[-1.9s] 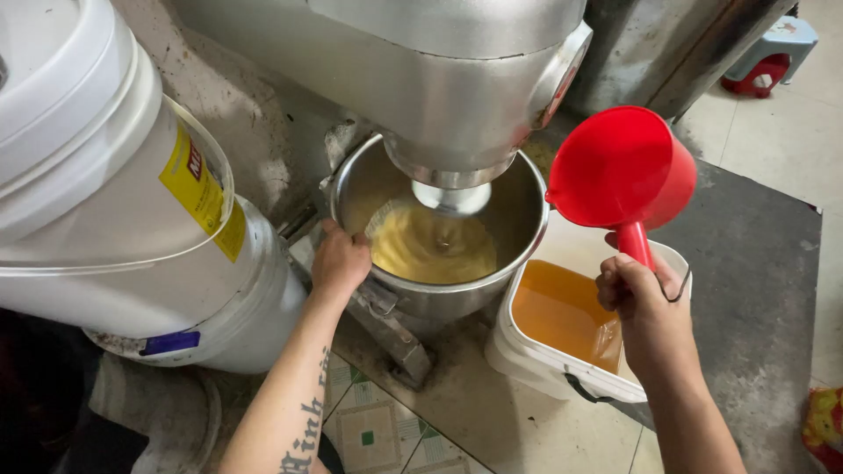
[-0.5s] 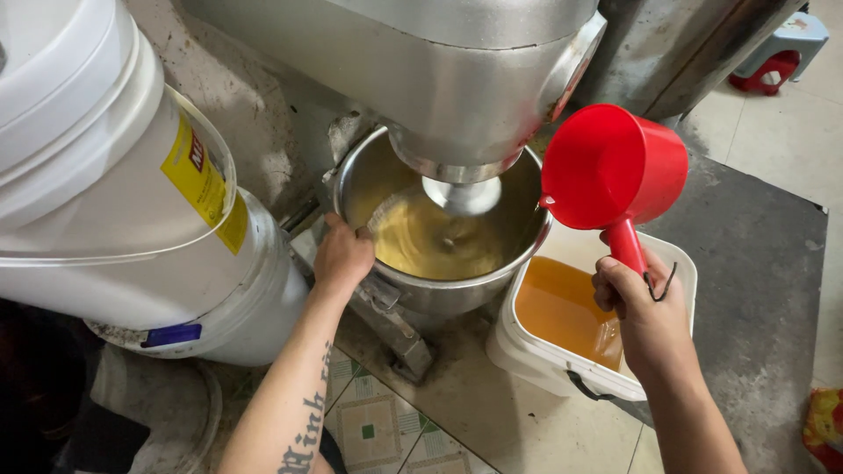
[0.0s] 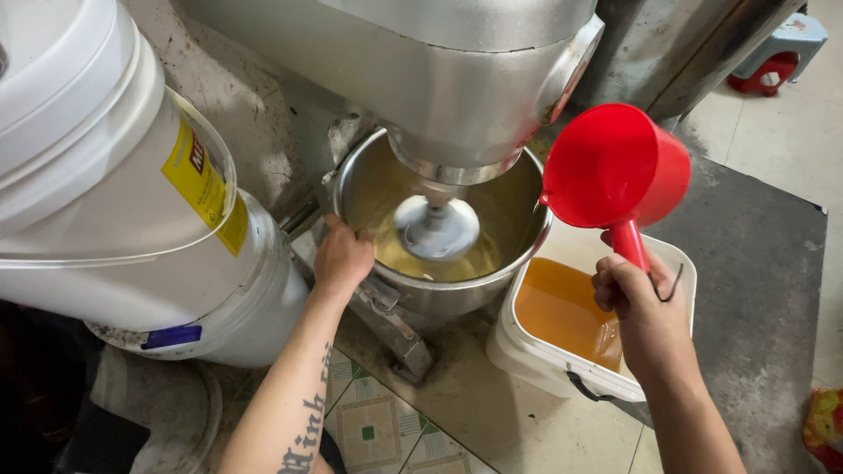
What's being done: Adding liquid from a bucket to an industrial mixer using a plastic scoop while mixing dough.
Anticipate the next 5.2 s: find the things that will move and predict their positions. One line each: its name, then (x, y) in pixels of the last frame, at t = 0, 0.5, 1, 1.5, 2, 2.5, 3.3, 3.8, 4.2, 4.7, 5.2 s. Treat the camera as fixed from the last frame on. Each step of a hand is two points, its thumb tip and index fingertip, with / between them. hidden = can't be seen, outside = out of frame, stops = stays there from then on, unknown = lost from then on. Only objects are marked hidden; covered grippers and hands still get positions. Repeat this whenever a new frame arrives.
red plastic scoop: (616, 172) (658, 184) (676, 207) (680, 219) (678, 193) (647, 172) (607, 175) (607, 175) (607, 174) (606, 173) (618, 178)
left hand: (361, 227)/(341, 225) (359, 229)/(336, 231) (357, 226)/(334, 229) (347, 231)/(323, 220) (348, 234)/(330, 224) (352, 233)/(334, 227) stops
right hand: (612, 263)/(602, 240) (676, 249)/(640, 237) (698, 249)/(663, 254) (702, 246)/(666, 253) (690, 245)/(659, 242) (644, 251)/(638, 260) (600, 266)/(597, 245) (598, 266)/(596, 244) (598, 267)/(598, 244) (597, 268)/(597, 243) (630, 247)/(612, 256)

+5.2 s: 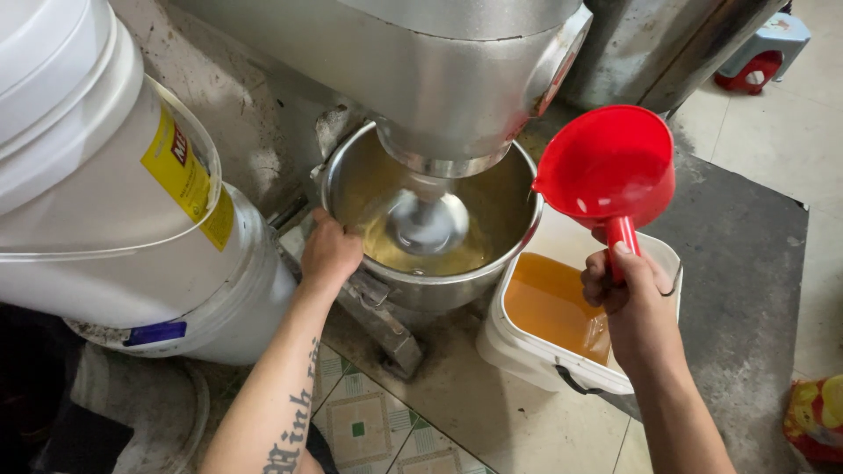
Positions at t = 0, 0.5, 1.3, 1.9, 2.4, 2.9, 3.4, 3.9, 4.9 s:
red plastic scoop: (609, 174) (674, 194) (670, 197) (662, 188) (659, 179) (659, 172) (634, 168) (604, 169) (594, 166)
right hand: (621, 242)/(604, 251) (689, 244)/(656, 240) (682, 250)/(654, 250) (670, 250)/(643, 244) (670, 248)/(641, 240) (665, 250)/(639, 236) (637, 257)/(619, 236) (601, 262)/(592, 240) (594, 262)/(587, 252)

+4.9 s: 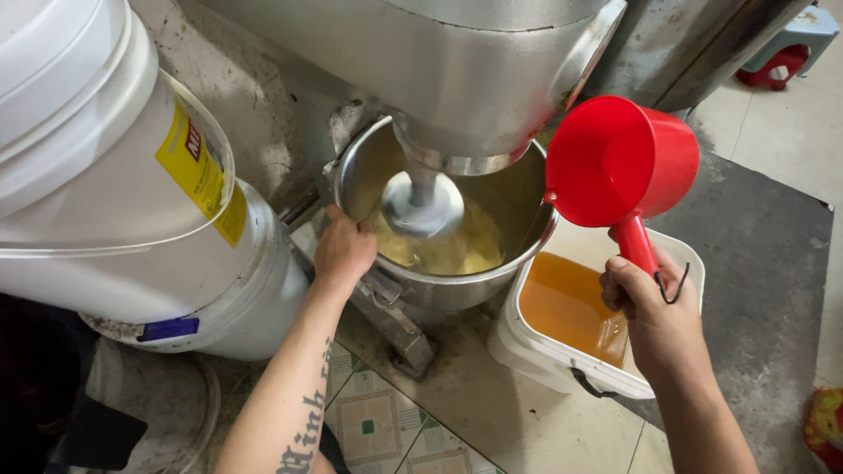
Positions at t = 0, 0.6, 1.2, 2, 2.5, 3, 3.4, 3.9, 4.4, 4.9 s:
red plastic scoop: (622, 166) (621, 164) (646, 174) (691, 216) (685, 213) (690, 176) (653, 164) (629, 166) stops
right hand: (619, 265)/(611, 255) (616, 264)/(611, 253) (672, 253)/(630, 234) (713, 250)/(682, 265) (696, 256)/(665, 260) (688, 250)/(662, 237) (645, 257)/(629, 236) (618, 262)/(608, 246) (614, 262)/(605, 244) (615, 261)/(610, 251)

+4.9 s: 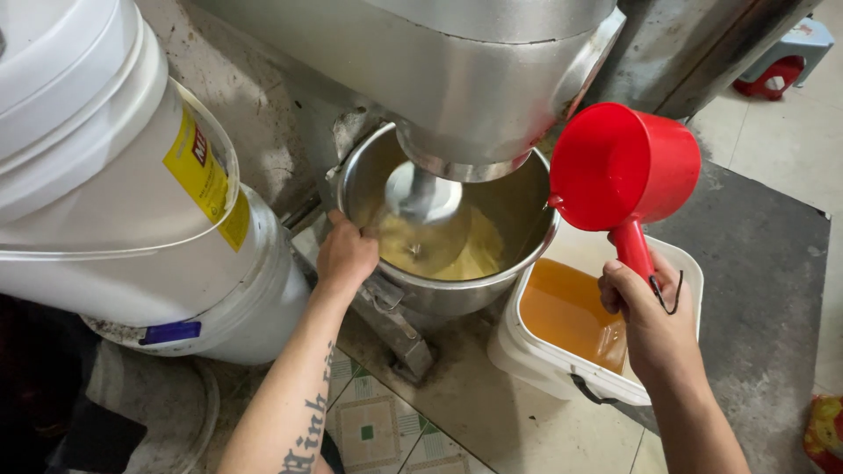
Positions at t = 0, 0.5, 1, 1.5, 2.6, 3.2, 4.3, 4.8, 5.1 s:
red plastic scoop: (626, 172) (630, 174) (691, 215) (607, 290) (624, 264) (696, 211) (714, 198) (699, 187) (686, 181)
right hand: (613, 267)/(608, 258) (644, 258)/(618, 244) (719, 262)/(684, 271) (599, 313)/(607, 339) (642, 271)/(631, 300) (708, 262)/(670, 260) (711, 266)/(683, 252) (700, 262)/(675, 251) (686, 264)/(663, 249)

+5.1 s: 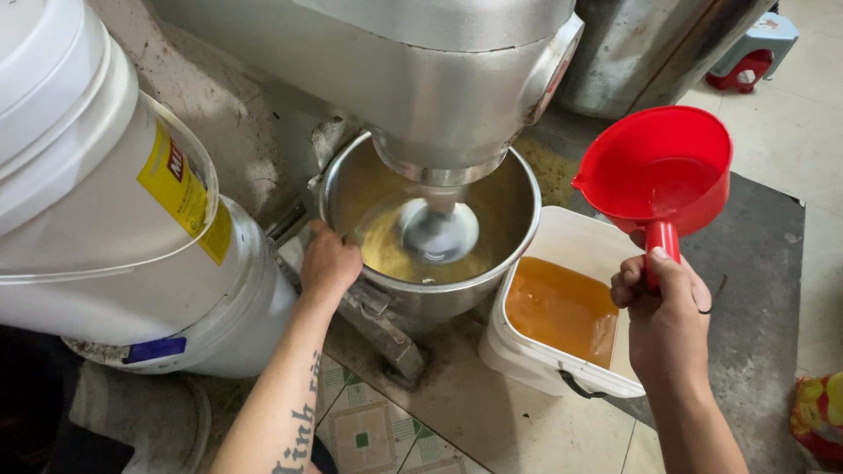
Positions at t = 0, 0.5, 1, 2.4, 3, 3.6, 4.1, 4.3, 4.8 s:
red plastic scoop: (655, 175) (610, 176) (593, 176) (597, 174) (632, 188) (679, 201) (664, 197) (662, 195) (657, 179)
right hand: (660, 256)/(638, 243) (614, 261)/(595, 246) (595, 266)/(581, 246) (598, 265)/(585, 245) (650, 259)/(620, 248) (691, 256)/(659, 248) (675, 255)/(646, 249) (675, 255)/(648, 247) (662, 249)/(639, 236)

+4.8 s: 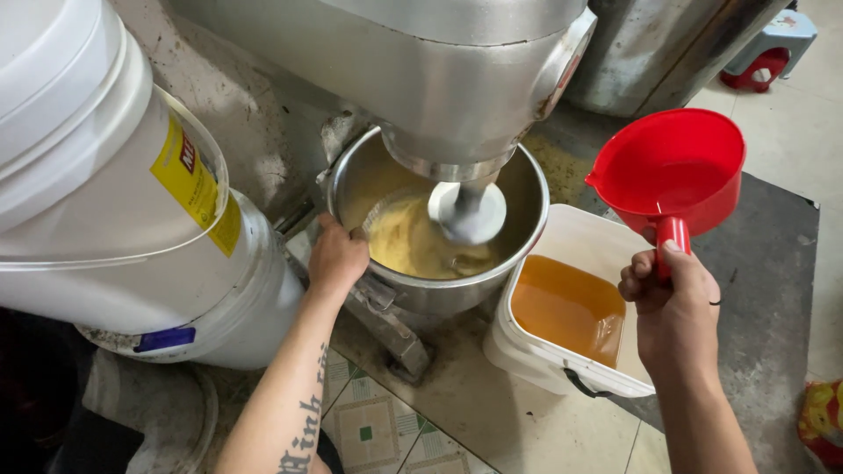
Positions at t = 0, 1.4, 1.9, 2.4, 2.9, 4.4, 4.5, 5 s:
red plastic scoop: (668, 178) (605, 168) (604, 166) (608, 165) (609, 165) (654, 189) (656, 188) (669, 187)
right hand: (672, 247)/(648, 235) (598, 253)/(590, 233) (599, 255)/(588, 235) (600, 256)/(591, 232) (601, 256)/(591, 236) (670, 246)/(641, 241) (673, 247)/(642, 241) (680, 247)/(650, 239)

